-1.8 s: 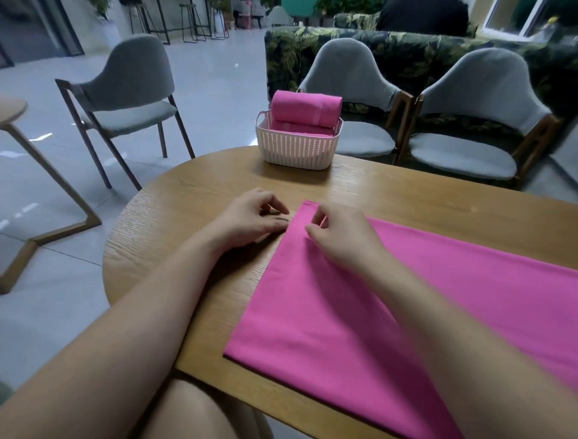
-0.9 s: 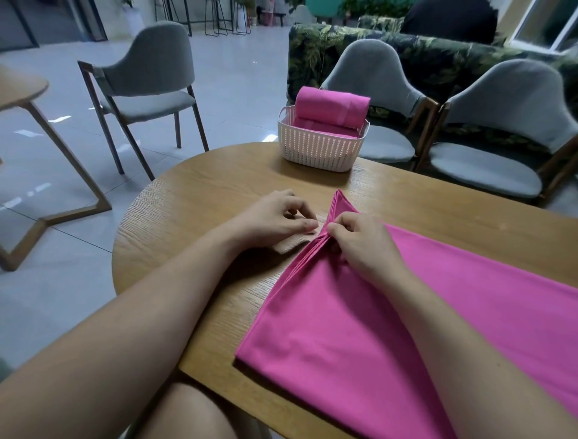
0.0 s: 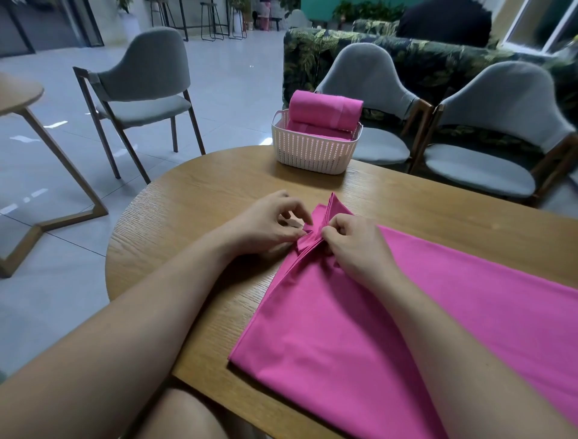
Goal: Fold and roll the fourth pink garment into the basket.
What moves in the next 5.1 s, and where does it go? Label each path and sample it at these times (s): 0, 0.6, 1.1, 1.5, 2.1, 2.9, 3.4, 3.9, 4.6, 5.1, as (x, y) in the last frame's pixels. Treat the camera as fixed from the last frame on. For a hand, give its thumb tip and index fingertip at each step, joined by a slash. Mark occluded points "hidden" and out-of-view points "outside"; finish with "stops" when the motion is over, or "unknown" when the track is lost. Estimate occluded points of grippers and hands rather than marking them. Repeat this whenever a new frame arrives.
pink towel with elastic loop: (497, 339) (493, 337) (494, 338) (494, 338) (496, 338) (498, 341) (500, 341) (510, 347) outside outside
left hand: (307, 234)/(311, 223) (309, 237)/(316, 232) (266, 224)/(296, 235) (278, 217)/(279, 234) (294, 245)/(292, 236) (292, 245)/(284, 239) (290, 238)/(287, 229) (274, 217)/(260, 221) (389, 366)/(382, 331) outside
right hand: (327, 231)/(326, 243) (326, 229)/(324, 242) (326, 221)/(326, 242) (325, 226)/(324, 241) (320, 227)/(320, 236) (321, 230)/(319, 235) (321, 230)/(319, 236) (318, 234)/(315, 231) (562, 430)/(557, 414) outside

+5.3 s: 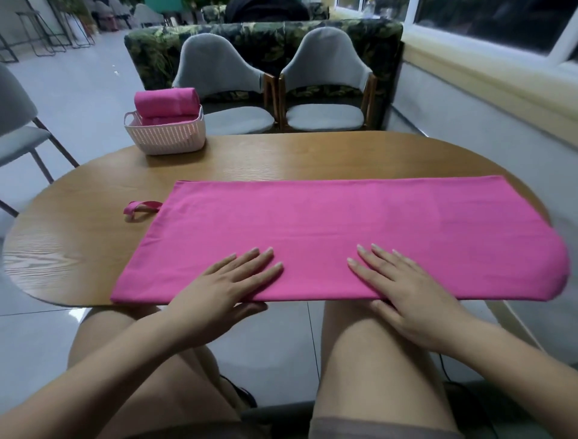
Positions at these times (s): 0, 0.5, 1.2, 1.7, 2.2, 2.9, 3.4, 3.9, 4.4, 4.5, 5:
pink towel with elastic loop: (341, 235) (338, 219) (338, 197) (336, 193) (336, 191) (324, 188) (323, 180) (333, 174) (337, 172) (343, 174) (343, 174)
left hand: (268, 303)/(282, 261) (238, 257)/(235, 251) (254, 185)/(248, 183) (254, 180)/(248, 178) (304, 180)/(297, 179) (360, 179)/(358, 178) (360, 179)/(359, 179) (360, 180)/(360, 178) (359, 180)/(360, 176) (360, 182)/(363, 179) (365, 182)/(368, 181)
right hand: (369, 299)/(351, 258) (405, 256)/(404, 254) (362, 177)/(363, 180) (362, 177)/(366, 181) (362, 177)/(367, 180) (393, 187)/(395, 184) (485, 188)/(485, 180) (434, 182)/(438, 175) (375, 200)/(374, 180) (389, 198)/(388, 178) (465, 185)/(473, 171)

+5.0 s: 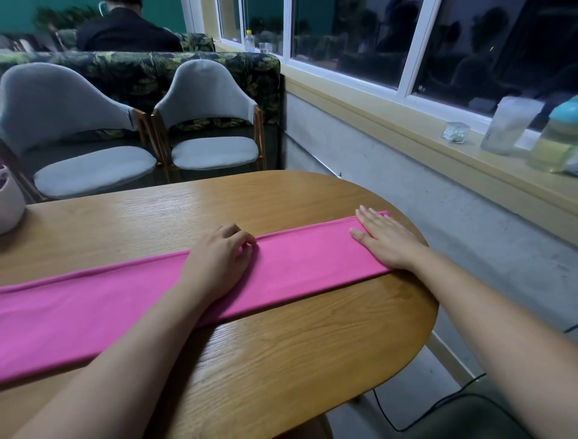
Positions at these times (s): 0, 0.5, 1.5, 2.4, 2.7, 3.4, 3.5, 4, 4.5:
pink towel with elastic loop: (158, 297) (158, 297) (158, 297) (255, 238) (231, 249) (182, 287) (153, 285) outside outside
left hand: (248, 246)/(252, 243) (287, 271)/(290, 238) (21, 310)/(5, 282) (145, 261)/(146, 242) (144, 256)/(142, 236) (187, 332)/(190, 295) (181, 348)/(188, 312) outside/(187, 412) (160, 392)/(160, 392)
right hand: (353, 229)/(359, 209) (257, 245)/(259, 230) (250, 280)/(246, 250) (226, 227)/(234, 208) (194, 222)/(208, 206) (213, 285)/(223, 252) (195, 288)/(202, 252) (206, 375)/(203, 347) (237, 367)/(246, 364)

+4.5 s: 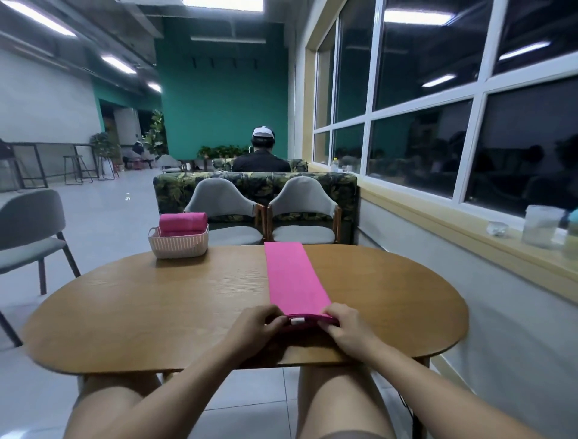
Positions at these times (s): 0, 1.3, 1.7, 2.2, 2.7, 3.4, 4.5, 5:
left hand: (285, 318)/(283, 321) (286, 328)/(285, 320) (281, 313)/(280, 315) (280, 328)/(283, 318) (275, 315)/(272, 314) (273, 313)/(272, 314) (278, 310)/(278, 306) (280, 321)/(280, 306)
right hand: (320, 324)/(325, 326) (318, 326)/(319, 321) (314, 312)/(325, 312) (315, 328)/(318, 321) (309, 312)/(319, 314) (309, 310)/(313, 313) (320, 313)/(312, 311) (308, 313)/(308, 307)

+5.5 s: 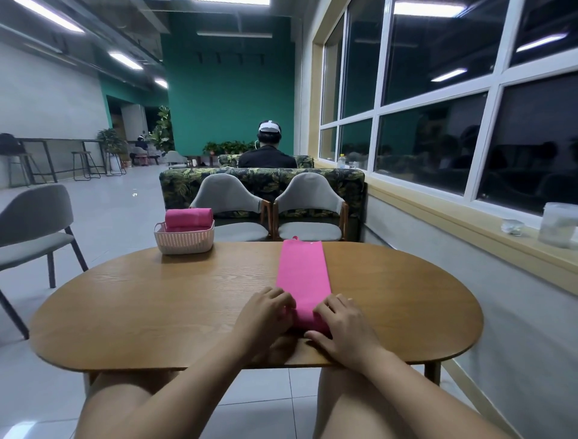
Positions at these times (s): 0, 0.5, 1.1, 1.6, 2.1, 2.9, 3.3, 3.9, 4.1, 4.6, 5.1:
pink towel with elastic loop: (303, 282) (304, 288) (305, 282) (304, 290) (304, 288) (307, 302) (304, 306) (305, 308) (308, 306) (305, 311) (305, 316)
left hand: (286, 316)/(292, 309) (292, 312)/(287, 306) (275, 324)/(293, 303) (288, 302)/(286, 304) (287, 321)/(289, 297) (297, 309)/(292, 306) (297, 305)/(281, 318) (297, 305)/(287, 316) (302, 317)/(293, 302) (300, 303)/(291, 309) (299, 305)/(290, 309)
right hand: (311, 329)/(319, 317) (320, 305)/(323, 305) (318, 321)/(315, 301) (324, 302)/(323, 303) (316, 306)/(319, 294) (314, 319)/(327, 314) (313, 331)/(323, 303) (311, 337)/(322, 305) (311, 331)/(327, 313) (312, 331)/(320, 302) (309, 337)/(316, 301)

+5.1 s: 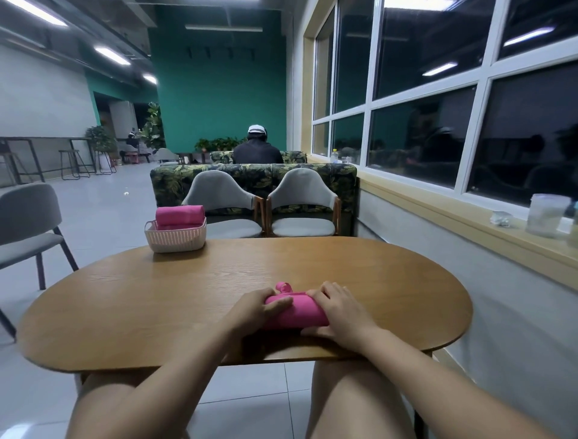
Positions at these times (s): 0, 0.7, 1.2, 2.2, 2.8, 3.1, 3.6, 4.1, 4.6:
pink towel with elastic loop: (297, 310) (296, 310) (290, 313) (316, 274) (310, 279) (307, 278) (307, 272) (302, 273) (278, 311)
left hand: (291, 299)/(283, 304) (295, 321)/(284, 304) (298, 316)/(285, 305) (286, 285)/(287, 268) (263, 253)/(250, 257) (262, 252)/(266, 260) (252, 254)/(292, 268) (278, 263)/(278, 259) (285, 275)/(269, 271)
right hand: (302, 332)/(309, 296) (299, 331)/(311, 307) (307, 331)/(299, 292) (303, 278)/(309, 272) (297, 284)/(309, 272) (295, 283)/(310, 271) (293, 275)/(312, 263) (293, 291)/(310, 266) (301, 326)/(286, 289)

